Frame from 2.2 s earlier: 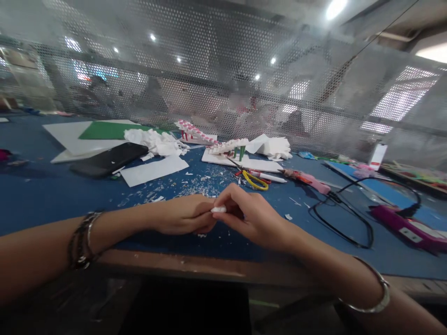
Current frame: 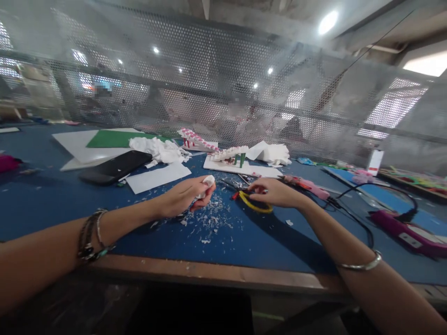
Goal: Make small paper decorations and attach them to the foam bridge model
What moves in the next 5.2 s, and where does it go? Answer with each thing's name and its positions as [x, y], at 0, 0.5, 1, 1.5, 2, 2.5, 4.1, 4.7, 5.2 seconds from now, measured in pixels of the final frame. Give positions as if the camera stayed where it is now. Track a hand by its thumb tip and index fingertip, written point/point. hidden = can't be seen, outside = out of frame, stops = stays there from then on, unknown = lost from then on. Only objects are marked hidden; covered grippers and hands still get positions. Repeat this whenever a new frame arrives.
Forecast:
small white paper roll: [209, 181] [212, 185] [213, 187] [215, 191] stops
white marker with pink tip: hidden hidden [271, 169] [263, 187] [261, 192] [260, 190] [330, 174] [265, 190] [266, 188]
left hand: [211, 185]/[208, 195] [212, 191]/[207, 200] [212, 192]/[208, 202] [218, 193]/[216, 206] [216, 197]/[211, 208] [213, 196]/[210, 207] [212, 194]/[209, 205] [220, 198]/[214, 213] [212, 198]/[212, 206]
right hand: [255, 189]/[254, 189] [267, 187]/[265, 183] [273, 176]/[269, 175] [273, 170]/[255, 185] [266, 179]/[253, 188] [262, 176]/[249, 186] [312, 176]/[325, 176] [266, 185]/[251, 192] [267, 183]/[252, 192]

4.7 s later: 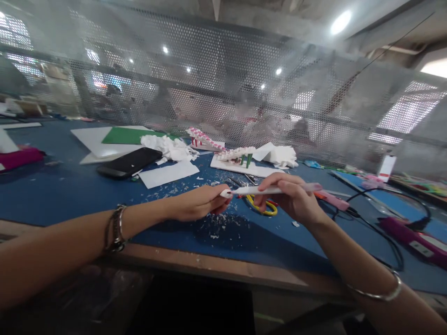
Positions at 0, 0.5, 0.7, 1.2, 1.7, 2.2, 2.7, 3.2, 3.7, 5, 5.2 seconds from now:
small white paper roll: [226, 194] [224, 192] [223, 191] [225, 198] [225, 197] [223, 195] [222, 191] [223, 189] [220, 181] [216, 161] [217, 165]
white marker with pink tip: [274, 190] [275, 188] [278, 194] [286, 214] [279, 220] [275, 226] [265, 234] [256, 229] [255, 207] [231, 165] [229, 164]
left hand: [230, 196]/[223, 210] [221, 196]/[220, 204] [220, 196]/[216, 204] [223, 199]/[214, 208] [221, 198]/[215, 206] [220, 196]/[214, 205] [219, 195]/[211, 202] [222, 194]/[213, 199] [221, 182]/[214, 193] [221, 159]/[215, 173] [222, 164]/[214, 177]
right hand: [275, 185]/[261, 192] [277, 183]/[262, 191] [265, 193]/[255, 199] [252, 204]/[247, 199] [250, 204]/[243, 203] [245, 208]/[239, 206] [242, 212]/[233, 208] [244, 213]/[232, 210] [249, 204]/[235, 194] [238, 165]/[232, 168] [235, 163]/[232, 171]

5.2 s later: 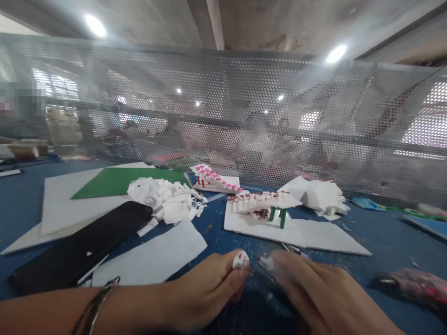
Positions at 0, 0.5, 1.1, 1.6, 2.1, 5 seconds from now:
small white paper roll: [241, 261] [245, 271] [244, 269] [244, 266] [245, 266] [247, 276]
white marker with pink tip: [267, 264] [269, 278] [269, 268] [267, 267] [265, 270] [286, 278]
left hand: [252, 266]/[237, 297] [255, 273]/[239, 302] [256, 275]/[237, 303] [255, 272]/[238, 298] [256, 273]/[238, 297] [243, 271]/[229, 306]
right hand: [286, 274]/[275, 279] [284, 283]/[277, 288] [290, 289]/[276, 279] [289, 282]/[269, 275] [290, 288]/[278, 292] [317, 296]/[296, 285]

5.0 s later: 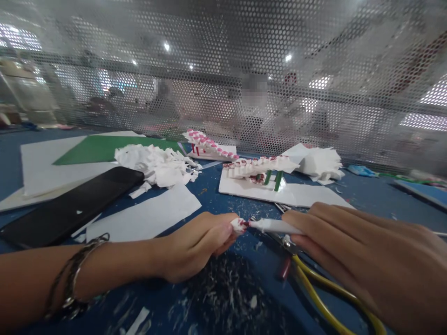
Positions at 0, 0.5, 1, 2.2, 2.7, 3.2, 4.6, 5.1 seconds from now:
small white paper roll: [238, 225] [239, 221] [239, 221] [243, 238] [247, 242] [246, 242] [245, 237] [245, 244]
white marker with pink tip: [278, 226] [278, 228] [282, 222] [291, 248] [296, 244] [289, 251] [282, 246] [282, 261]
left hand: [234, 221]/[219, 250] [241, 222]/[225, 246] [239, 226]/[226, 247] [240, 243]/[227, 259] [240, 246]/[232, 255] [235, 247]/[229, 259] [241, 246]/[225, 262] [239, 246]/[225, 268]
right hand: [310, 239]/[287, 232] [310, 242]/[285, 234] [336, 247]/[287, 223] [314, 260]/[289, 238] [326, 270]/[294, 248] [318, 274]/[286, 247] [330, 276]/[287, 242] [312, 281]/[280, 251]

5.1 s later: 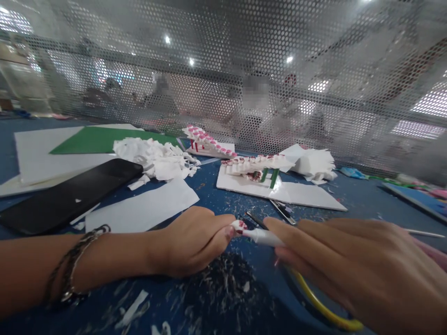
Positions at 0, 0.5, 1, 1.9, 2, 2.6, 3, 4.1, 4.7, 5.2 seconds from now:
small white paper roll: [238, 226] [239, 224] [241, 218] [245, 220] [245, 218] [246, 222] [241, 223] [245, 224] [242, 223] [241, 221]
white marker with pink tip: [268, 238] [270, 230] [275, 222] [278, 231] [277, 225] [285, 216] [285, 238] [288, 221] [280, 217] [278, 232]
left hand: [233, 228]/[220, 245] [238, 222]/[221, 246] [238, 216]/[221, 242] [242, 221]/[228, 245] [243, 221]/[228, 246] [244, 224]/[234, 249] [244, 227]/[240, 250] [242, 230]/[242, 243] [235, 227]/[237, 237] [239, 225]/[238, 232]
right hand: [290, 249]/[267, 232] [294, 247]/[271, 227] [302, 240]/[276, 225] [301, 244]/[280, 226] [304, 244]/[282, 225] [308, 231]/[288, 213] [301, 250]/[283, 229] [306, 236]/[283, 221] [298, 234]/[293, 229] [296, 241]/[285, 232]

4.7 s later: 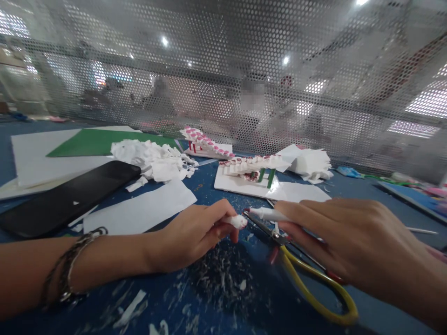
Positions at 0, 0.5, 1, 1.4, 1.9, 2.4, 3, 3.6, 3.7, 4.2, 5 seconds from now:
white marker with pink tip: [271, 215] [268, 229] [271, 227] [269, 217] [269, 216] [269, 220] [271, 225] [273, 219] [273, 224] stops
left hand: [229, 225]/[231, 235] [233, 223]/[232, 230] [234, 224]/[232, 232] [234, 223]/[233, 230] [234, 224]/[234, 232] [235, 232]/[235, 240] [232, 226]/[233, 233] [230, 227]/[232, 235] [230, 227]/[232, 235] [229, 220]/[226, 227] [227, 215]/[235, 224]
right hand: [286, 230]/[283, 226] [284, 237]/[276, 229] [285, 234]/[276, 221] [283, 230]/[276, 220] [283, 229]/[277, 218] [287, 232]/[277, 220] [287, 235]/[280, 224] [290, 230]/[282, 219] [289, 231]/[281, 219] [289, 230]/[282, 216] [285, 235]/[278, 220]

